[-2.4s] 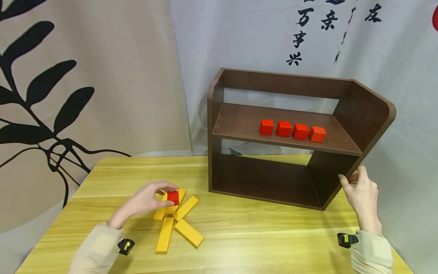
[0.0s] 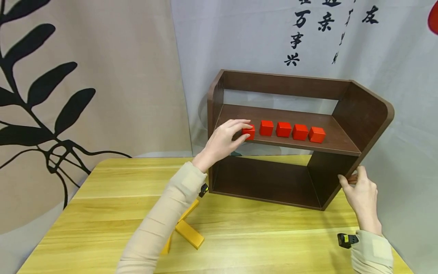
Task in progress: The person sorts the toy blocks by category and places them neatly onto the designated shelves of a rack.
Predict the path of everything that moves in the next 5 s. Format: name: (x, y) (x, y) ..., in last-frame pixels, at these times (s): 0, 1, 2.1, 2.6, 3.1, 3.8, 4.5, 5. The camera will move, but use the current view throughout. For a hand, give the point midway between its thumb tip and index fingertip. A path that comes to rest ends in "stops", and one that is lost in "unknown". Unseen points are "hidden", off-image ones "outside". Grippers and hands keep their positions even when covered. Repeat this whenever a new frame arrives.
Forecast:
red cube: (249, 132) (247, 123) stops
yellow rectangular block: (190, 234) (190, 234) (190, 234) (190, 234) (190, 234) (188, 227) (195, 224) (204, 216)
left hand: (246, 132) (243, 132) (222, 167) (203, 190) (187, 217) (184, 224) (190, 223) (199, 215)

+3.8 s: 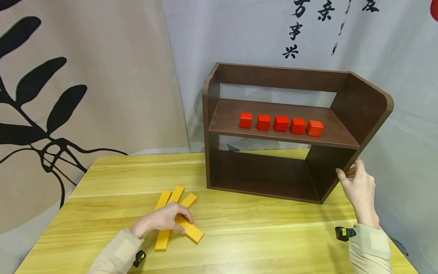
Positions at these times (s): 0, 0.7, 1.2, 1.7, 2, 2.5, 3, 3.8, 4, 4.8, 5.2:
yellow rectangular block: (190, 230) (196, 227) (206, 218) (223, 206) (235, 197) (250, 188) (263, 190) (272, 189) (276, 190) (280, 188) (280, 187)
left hand: (186, 228) (191, 226) (201, 218) (217, 206) (228, 198) (243, 190) (257, 191) (269, 191) (270, 192) (272, 196) (274, 196)

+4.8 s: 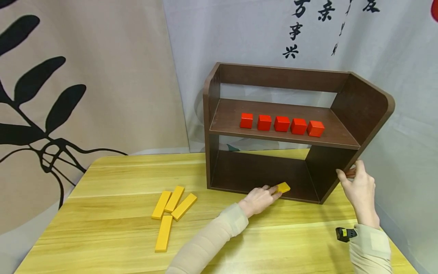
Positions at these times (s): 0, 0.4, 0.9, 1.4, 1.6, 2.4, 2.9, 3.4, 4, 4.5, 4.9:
yellow rectangular block: (280, 189) (280, 187) (281, 187) (287, 189) (288, 188) (290, 183) stops
left hand: (272, 196) (274, 197) (274, 200) (281, 205) (282, 206) (290, 200) (286, 201) (265, 197) (214, 194) (191, 198) (188, 203)

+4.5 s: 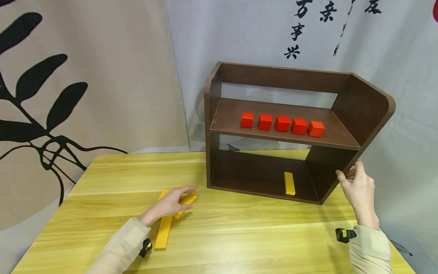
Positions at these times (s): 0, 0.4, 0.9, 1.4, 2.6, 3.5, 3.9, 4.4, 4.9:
yellow rectangular block: (186, 205) (187, 207) (189, 206) (192, 206) (210, 200) (237, 189) (245, 189) (257, 190) (257, 188)
left hand: (191, 197) (188, 202) (190, 202) (190, 205) (207, 199) (233, 189) (241, 189) (251, 191) (250, 192)

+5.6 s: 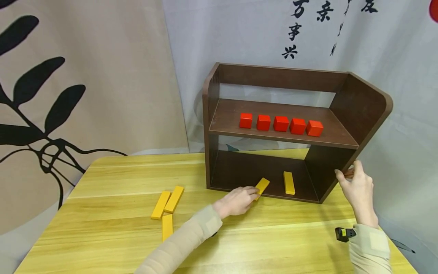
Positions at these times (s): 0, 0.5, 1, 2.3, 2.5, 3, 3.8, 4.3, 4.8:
yellow rectangular block: (261, 188) (263, 186) (272, 184) stops
left hand: (252, 199) (257, 200) (266, 199) (269, 200) (265, 201) (239, 200) (192, 188) (176, 190) (177, 192)

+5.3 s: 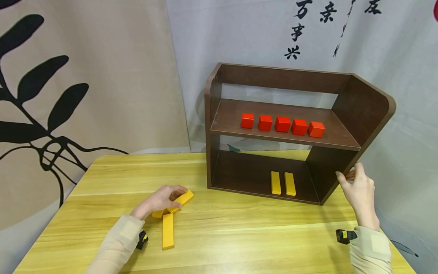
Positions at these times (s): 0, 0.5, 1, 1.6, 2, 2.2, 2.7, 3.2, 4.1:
yellow rectangular block: (181, 201) (182, 202) (186, 201) (200, 195) (215, 192) (223, 190) (237, 185) (249, 189) (254, 190)
left hand: (181, 197) (182, 200) (186, 200) (199, 195) (213, 193) (220, 192) (234, 187) (245, 191) (247, 194)

